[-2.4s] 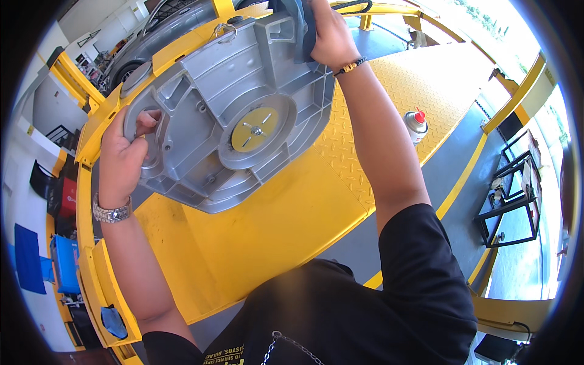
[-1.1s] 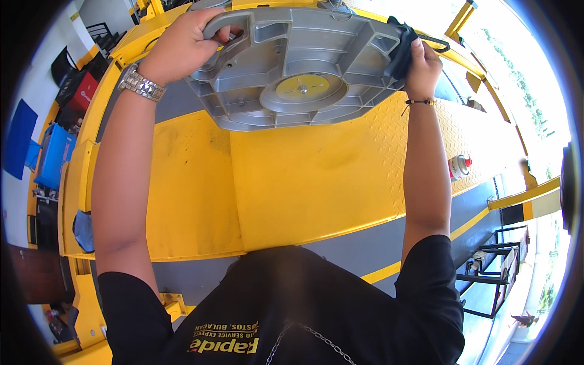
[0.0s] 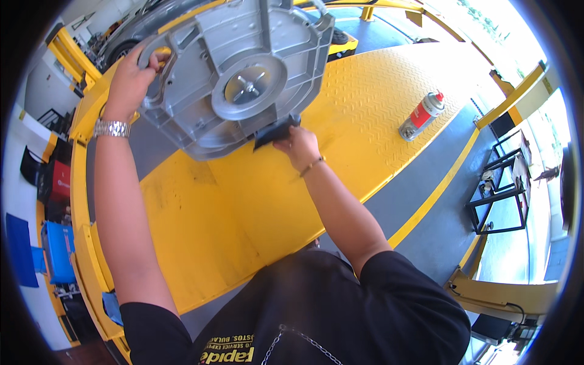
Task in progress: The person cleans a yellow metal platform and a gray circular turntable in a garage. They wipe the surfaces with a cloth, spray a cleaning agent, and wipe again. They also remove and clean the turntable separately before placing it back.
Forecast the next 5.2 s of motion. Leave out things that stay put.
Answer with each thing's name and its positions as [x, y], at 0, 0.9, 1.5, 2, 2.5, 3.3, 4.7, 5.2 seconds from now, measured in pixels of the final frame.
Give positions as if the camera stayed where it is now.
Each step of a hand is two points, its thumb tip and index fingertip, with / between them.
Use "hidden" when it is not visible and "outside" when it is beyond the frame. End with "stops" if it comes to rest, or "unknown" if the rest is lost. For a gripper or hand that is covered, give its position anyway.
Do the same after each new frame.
gray metal turntable plate: [237, 80] [228, 74] [215, 79] [205, 85] [205, 81] [234, 66] [282, 72] [294, 63]
blue and black cloth: [276, 132] [310, 25] [310, 80] [289, 104] [268, 123] [329, 11] [268, 11] [164, 54]
left hand: [151, 67]/[155, 63] [129, 88]/[132, 82] [115, 116]/[114, 110] [117, 144]/[112, 139] [117, 141]/[112, 136] [135, 100]/[136, 95] [281, 43]/[278, 37] [279, 49]/[277, 44]
right hand: [296, 125]/[290, 126] [325, 32]/[312, 34] [323, 69]/[309, 71] [314, 93]/[294, 84] [294, 103]/[273, 99] [338, 1]/[330, 4] [274, 12]/[279, 5] [180, 36]/[186, 29]

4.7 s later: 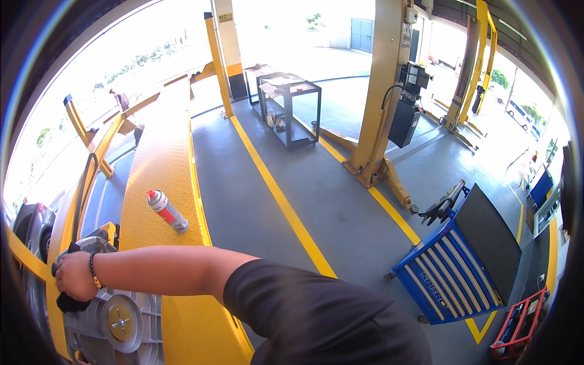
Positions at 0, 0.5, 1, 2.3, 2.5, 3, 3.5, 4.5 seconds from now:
gray metal turntable plate: [114, 310] [110, 299] [114, 307] [112, 307] [112, 307] [111, 316] [106, 286] [112, 310]
blue and black cloth: [69, 297] outside [84, 362] hidden hidden outside [133, 356] outside
left hand: [93, 301]/[89, 297] [97, 305]/[94, 300] [99, 306]/[98, 302] [106, 301]/[108, 298] [107, 303]/[110, 300] outside outside/[125, 361] outside
right hand: [71, 295]/[67, 287] [73, 354]/[69, 347] [73, 352]/[61, 325] [69, 326]/[70, 305] [68, 325]/[68, 304] [66, 324]/[68, 301] [77, 213]/[85, 205] [89, 231]/[98, 226]

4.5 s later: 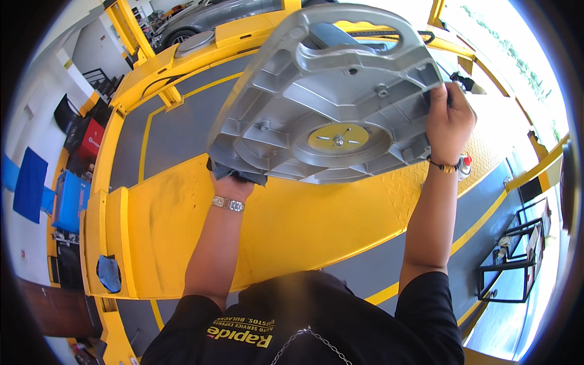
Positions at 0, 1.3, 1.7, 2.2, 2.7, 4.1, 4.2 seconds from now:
gray metal turntable plate: [328, 109] [264, 176] [223, 191] [154, 189] [157, 223] [199, 226] [195, 228]
blue and black cloth: [235, 172] [116, 221] [101, 241] [81, 224] [105, 237] [170, 287] [170, 288]
left hand: [217, 142]/[235, 131] [130, 235]/[124, 211] [104, 256]/[108, 234] [80, 236]/[86, 217] [99, 249]/[106, 229] [176, 289]/[167, 278] [175, 288]/[167, 276]
right hand: [432, 79]/[436, 89] [432, 192]/[412, 139] [363, 153]/[353, 133] [159, 175]/[182, 157] [177, 241]/[196, 201] [239, 283]/[242, 277] [238, 282]/[242, 276]

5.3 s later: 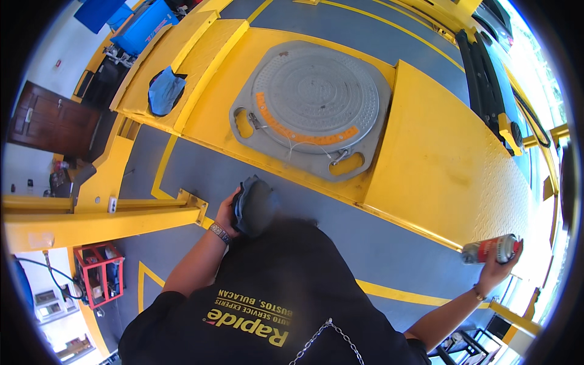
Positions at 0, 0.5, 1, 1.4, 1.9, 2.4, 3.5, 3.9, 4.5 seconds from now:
blue and black cloth: [254, 205] [237, 179] [222, 176] [210, 169] [203, 161] [200, 158] [215, 125] [234, 87] [359, 154]
red and silver spray can: [491, 250] [322, 214] [300, 237] [275, 221] [237, 185] [237, 165] [327, 250] [453, 234] [461, 194]
left hand: [237, 187]/[257, 189] [256, 197]/[259, 170] [231, 204]/[242, 172] [222, 189]/[230, 163] [192, 143]/[211, 142] [188, 141]/[208, 140] [201, 109]/[226, 107] [212, 85]/[235, 73] [355, 181]/[361, 158]
right hand: [498, 244]/[520, 241] [309, 222]/[322, 192] [290, 225]/[310, 202] [254, 217]/[262, 190] [220, 192]/[213, 156] [221, 173]/[212, 137] [326, 236]/[362, 216] [464, 227]/[502, 256] [459, 185]/[496, 200]

